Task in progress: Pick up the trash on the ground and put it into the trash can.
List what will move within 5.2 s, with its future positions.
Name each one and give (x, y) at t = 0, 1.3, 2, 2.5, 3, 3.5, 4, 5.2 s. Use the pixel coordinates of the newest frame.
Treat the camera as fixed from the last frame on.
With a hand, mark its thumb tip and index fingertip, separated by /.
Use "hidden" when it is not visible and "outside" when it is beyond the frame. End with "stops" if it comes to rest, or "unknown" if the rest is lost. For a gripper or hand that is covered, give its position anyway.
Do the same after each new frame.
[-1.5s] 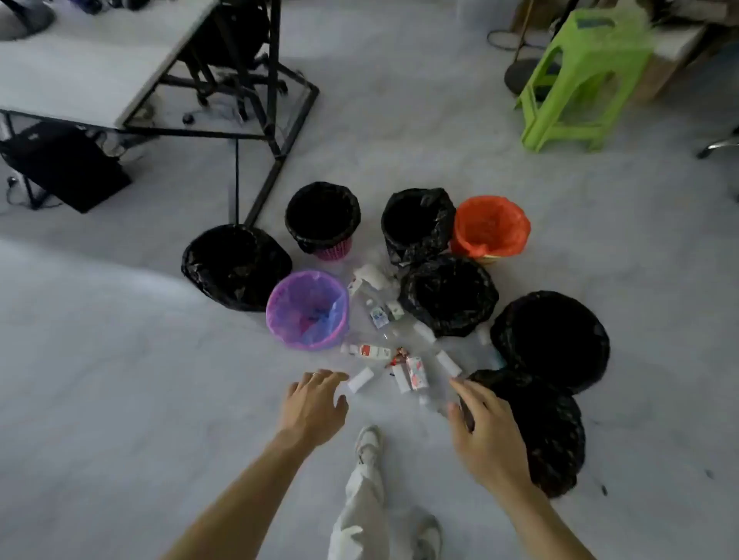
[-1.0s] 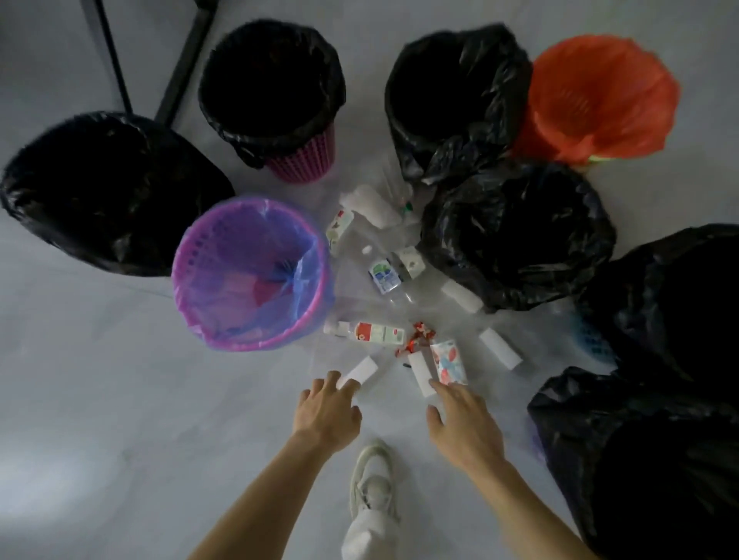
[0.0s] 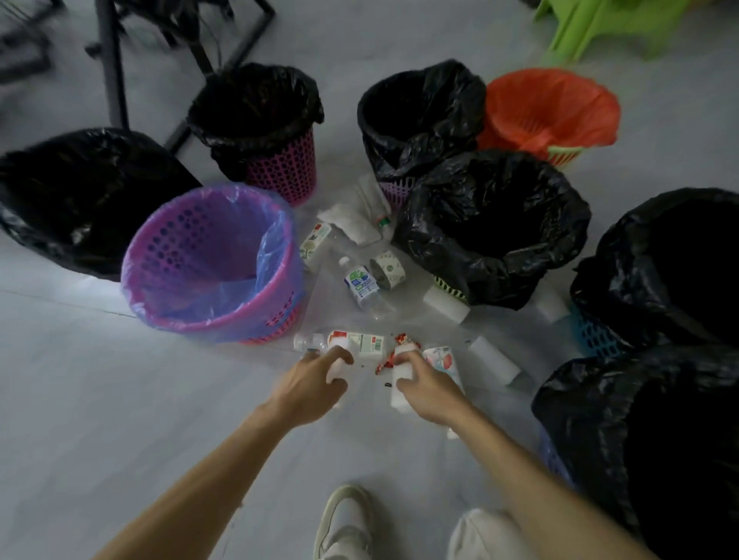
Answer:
white foam block: (338, 365) hidden hidden hidden (629, 482) (629, 482) hidden hidden
white foam block: (403, 375) (672, 486) (672, 486) (672, 486) (672, 486) (672, 486) hidden hidden
bottle with colorful label: (442, 367) (442, 367) (435, 368) (439, 367) (462, 344) outside hidden hidden
red candy wrapper: (403, 339) (403, 339) (403, 339) (399, 374) (407, 321) (712, 445) hidden hidden
red candy wrapper: (386, 363) (386, 363) (386, 363) (386, 363) (386, 363) (386, 363) hidden (398, 389)
left hand: (341, 382)/(352, 358) (447, 382)/(452, 365) (392, 367)/(412, 328) (377, 391)/(386, 376) (399, 329)/(392, 331) (691, 439)/(667, 420) (535, 395)/(546, 370) (328, 408)/(343, 365)
right hand: (403, 379)/(393, 363) (594, 402)/(590, 378) (427, 384)/(444, 340) (431, 385)/(449, 340) (468, 349)/(489, 307) outside (700, 461)/(699, 427) (404, 394)/(404, 382)

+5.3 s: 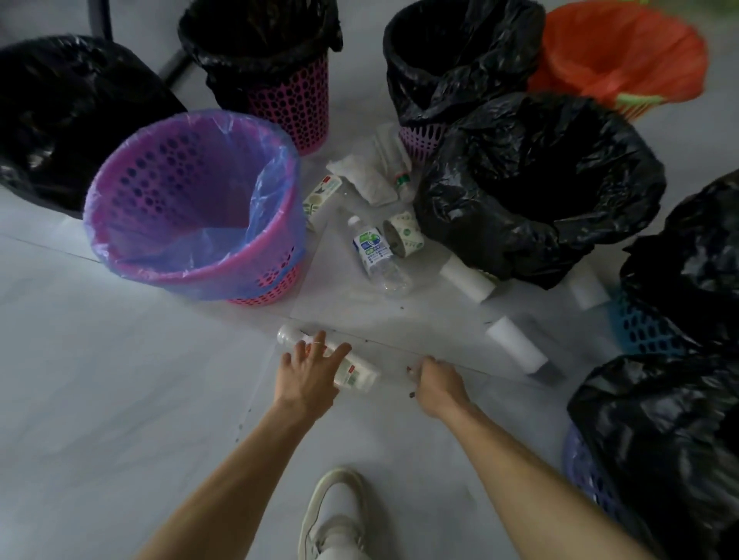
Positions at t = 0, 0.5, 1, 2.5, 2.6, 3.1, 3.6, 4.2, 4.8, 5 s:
white foam block: (516, 344) (516, 344) (516, 344) (500, 342) (501, 348) (502, 331) outside outside hidden hidden
clear bottle with red and white label: (331, 359) (497, 299) outside outside outside outside hidden hidden hidden hidden
red candy wrapper: (413, 372) outside outside hidden hidden hidden hidden hidden hidden hidden
small dark scrap: (412, 395) (412, 395) (412, 395) (414, 390) (416, 394) (400, 340) hidden hidden hidden hidden
left hand: (338, 385)/(347, 337) (544, 339)/(488, 272) outside (411, 385)/(406, 378) (411, 387)/(406, 382) (406, 340)/(399, 345) outside (706, 395)/(702, 377) (482, 338)/(503, 301) (471, 326)/(492, 287)
right hand: (420, 373)/(426, 368) outside/(725, 410) outside (508, 369)/(513, 330) (507, 369)/(511, 337) (505, 324)/(502, 303) outside outside (552, 305)/(561, 298) (553, 300)/(585, 276)

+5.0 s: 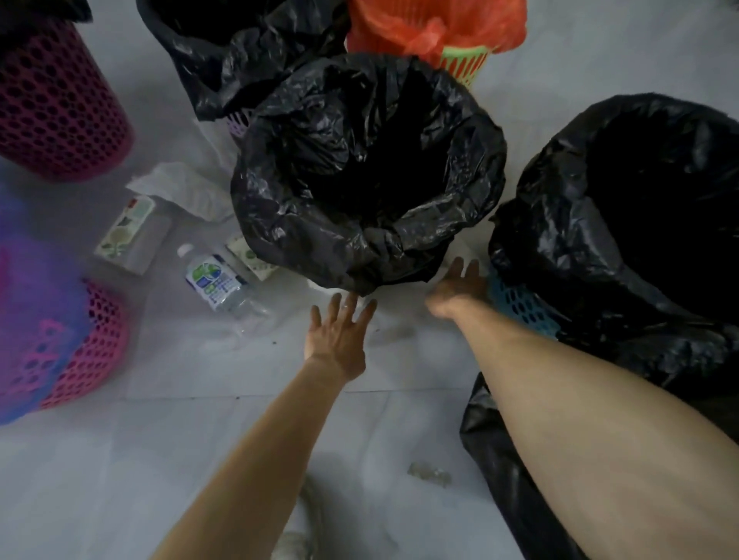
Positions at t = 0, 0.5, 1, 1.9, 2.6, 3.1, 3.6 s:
white foam block: (327, 289) (328, 329) (295, 352) (440, 474) outside outside hidden
white foam block: (462, 256) (454, 271) (442, 278) outside outside outside hidden
left hand: (356, 345)/(370, 294) (350, 372)/(339, 351) (306, 390)/(310, 373) (435, 496)/(451, 464) outside (184, 451)/(186, 395) (201, 329)/(184, 285)
right hand: (434, 293)/(460, 258) (435, 301)/(458, 286) (436, 313)/(458, 274) (693, 555)/(686, 551) outside (414, 489)/(389, 436) (234, 321)/(218, 278)

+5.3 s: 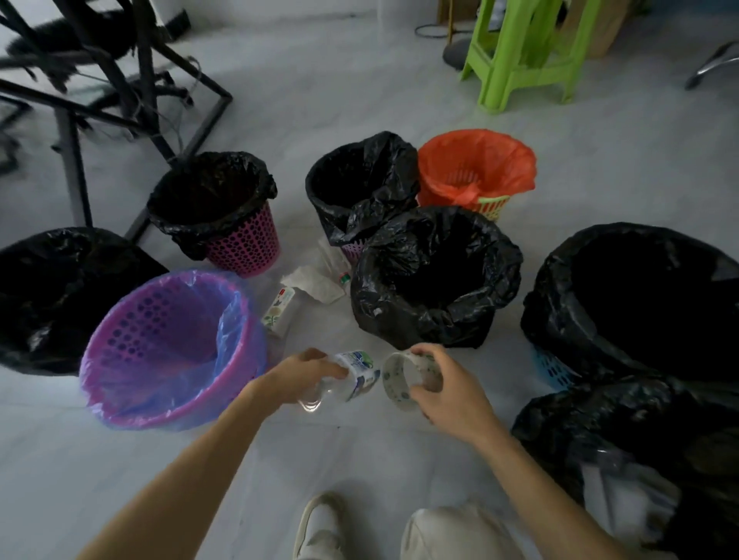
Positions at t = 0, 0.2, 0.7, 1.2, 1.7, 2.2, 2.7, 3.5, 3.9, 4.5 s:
water bottle with blue and green label: (341, 379) (404, 363) (661, 460) outside outside hidden hidden hidden hidden hidden
tape roll: (411, 379) (489, 380) outside hidden hidden hidden hidden hidden hidden hidden
clear square bottle with green neck band: (282, 309) (282, 309) (282, 309) (282, 309) (282, 309) (282, 309) (282, 309) (299, 317) (314, 367) (449, 357)
crumpled white tissue: (313, 283) (313, 283) (313, 283) (313, 283) (313, 283) (313, 283) (313, 283) (330, 328) (357, 394) (641, 409)
left hand: (352, 372)/(339, 367) (397, 361)/(395, 351) (680, 454)/(629, 411) (628, 486)/(667, 477) (567, 445)/(584, 421) (329, 368)/(334, 345) (314, 345)/(308, 323) (315, 356)/(304, 329) (329, 379)/(299, 354) (449, 410)/(435, 340)
right hand: (415, 389)/(409, 354) (492, 391)/(502, 353) outside (734, 545)/(738, 528) (704, 522)/(680, 479) (423, 377)/(413, 349) (338, 342)/(337, 326) (342, 345)/(337, 333) (360, 406)/(367, 412) (630, 440)/(622, 437)

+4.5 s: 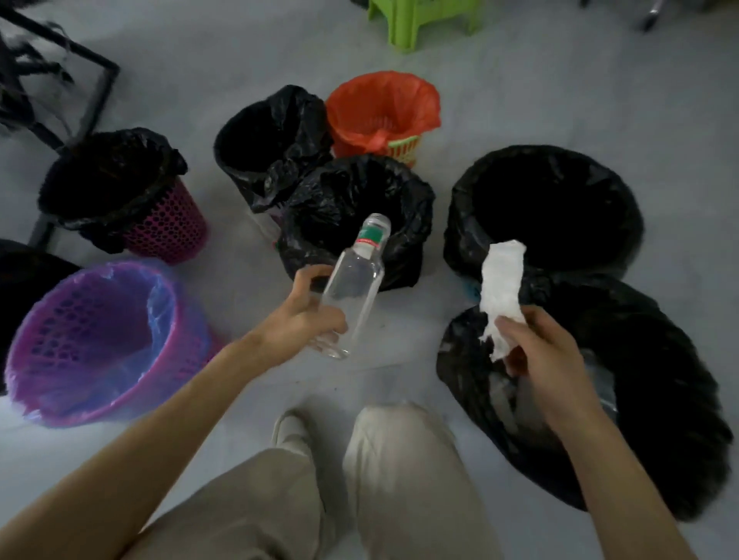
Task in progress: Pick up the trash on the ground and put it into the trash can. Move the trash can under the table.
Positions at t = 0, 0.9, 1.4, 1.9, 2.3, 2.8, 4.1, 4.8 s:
clear square bottle with green neck band: (352, 289) (523, 372) (523, 372) (523, 372) (523, 372) (523, 372) (523, 372) (510, 368)
crumpled white tissue: (502, 294) (591, 330) hidden hidden hidden hidden (575, 362) (587, 332)
clear square bottle with green neck band: (267, 225) (267, 225) (267, 225) (267, 225) (267, 225) (281, 269) (565, 295) (540, 404)
lavender trash can with black liner: (587, 393) (587, 393) (587, 393) (587, 393) (587, 393) (587, 393) (587, 393) (539, 402)
blue trash can with black liner: (545, 217) (545, 217) (545, 217) (545, 217) (545, 217) (545, 217) (545, 217) (517, 217)
left hand: (347, 329)/(338, 276) (484, 338)/(479, 308) (265, 294)/(258, 274) (257, 318)/(251, 300) (272, 320)/(261, 298) (265, 339)/(266, 318) (513, 349)/(510, 302) (507, 240)/(481, 248)
right hand: (497, 320)/(493, 319) (552, 344)/(560, 323) (321, 284)/(314, 260) (265, 302)/(266, 291) (272, 263)/(266, 247) (279, 313)/(278, 301) (575, 288)/(590, 275) (610, 319)/(635, 304)

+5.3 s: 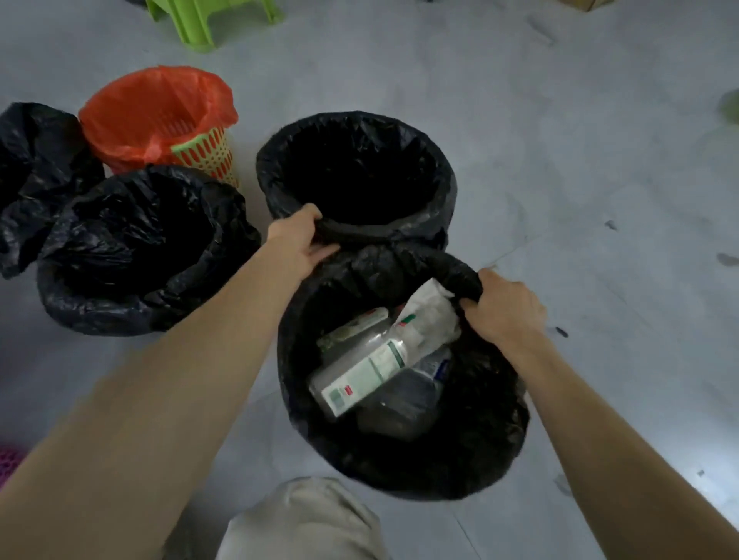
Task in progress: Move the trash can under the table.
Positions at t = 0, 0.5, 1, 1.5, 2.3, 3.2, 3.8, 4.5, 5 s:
water bottle with blue and green label: (410, 395) (427, 306) (406, 217) hidden hidden hidden outside outside hidden
crumpled white tissue: (430, 309) (496, 282) (508, 194) hidden hidden hidden outside outside hidden
clear square bottle with green neck band: (372, 367) (425, 258) (413, 161) hidden hidden hidden outside outside hidden
lavender trash can with black liner: (402, 369) (445, 279) (446, 183) hidden hidden hidden outside outside outside
blue trash can with black liner: (357, 182) (296, 107) outside hidden hidden hidden hidden hidden hidden
left hand: (323, 219)/(313, 219) (269, 186)/(264, 176) outside unknown
right hand: (467, 298)/(485, 290) (510, 297)/(514, 290) (524, 221)/(534, 223) unknown

